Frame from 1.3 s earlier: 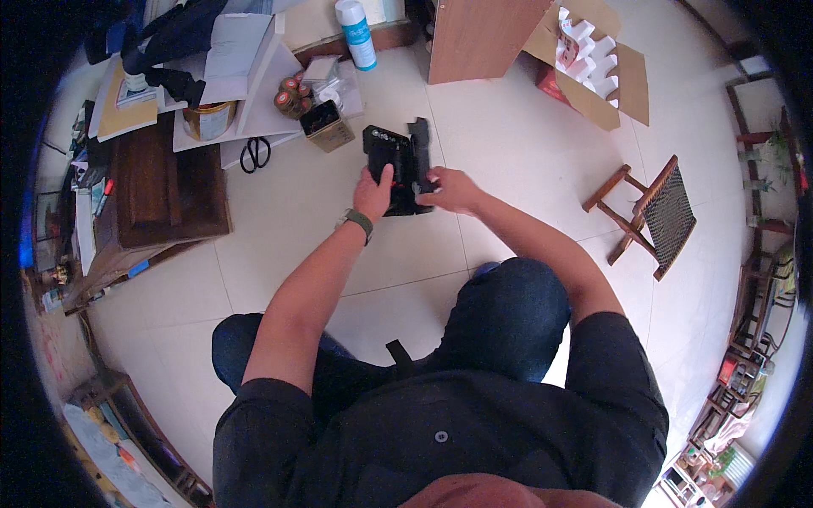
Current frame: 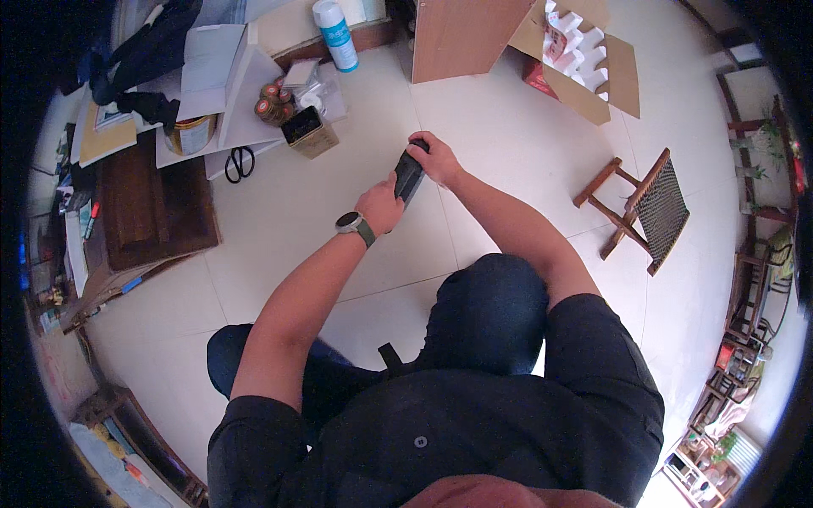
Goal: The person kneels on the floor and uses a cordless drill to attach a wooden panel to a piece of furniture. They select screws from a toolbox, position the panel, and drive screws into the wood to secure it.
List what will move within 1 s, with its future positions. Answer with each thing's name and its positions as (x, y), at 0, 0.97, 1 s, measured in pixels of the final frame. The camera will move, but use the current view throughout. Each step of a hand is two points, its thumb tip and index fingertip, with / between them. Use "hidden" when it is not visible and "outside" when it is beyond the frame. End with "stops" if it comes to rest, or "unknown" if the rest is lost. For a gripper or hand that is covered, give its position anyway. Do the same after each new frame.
black plastic toolbox: (409, 174) (390, 213) (378, 222)
left hand: (401, 198)/(390, 174) (388, 212)/(380, 212) (383, 216)/(373, 218)
right hand: (409, 149)/(412, 140) (422, 226)/(419, 188) (420, 248)/(414, 206)

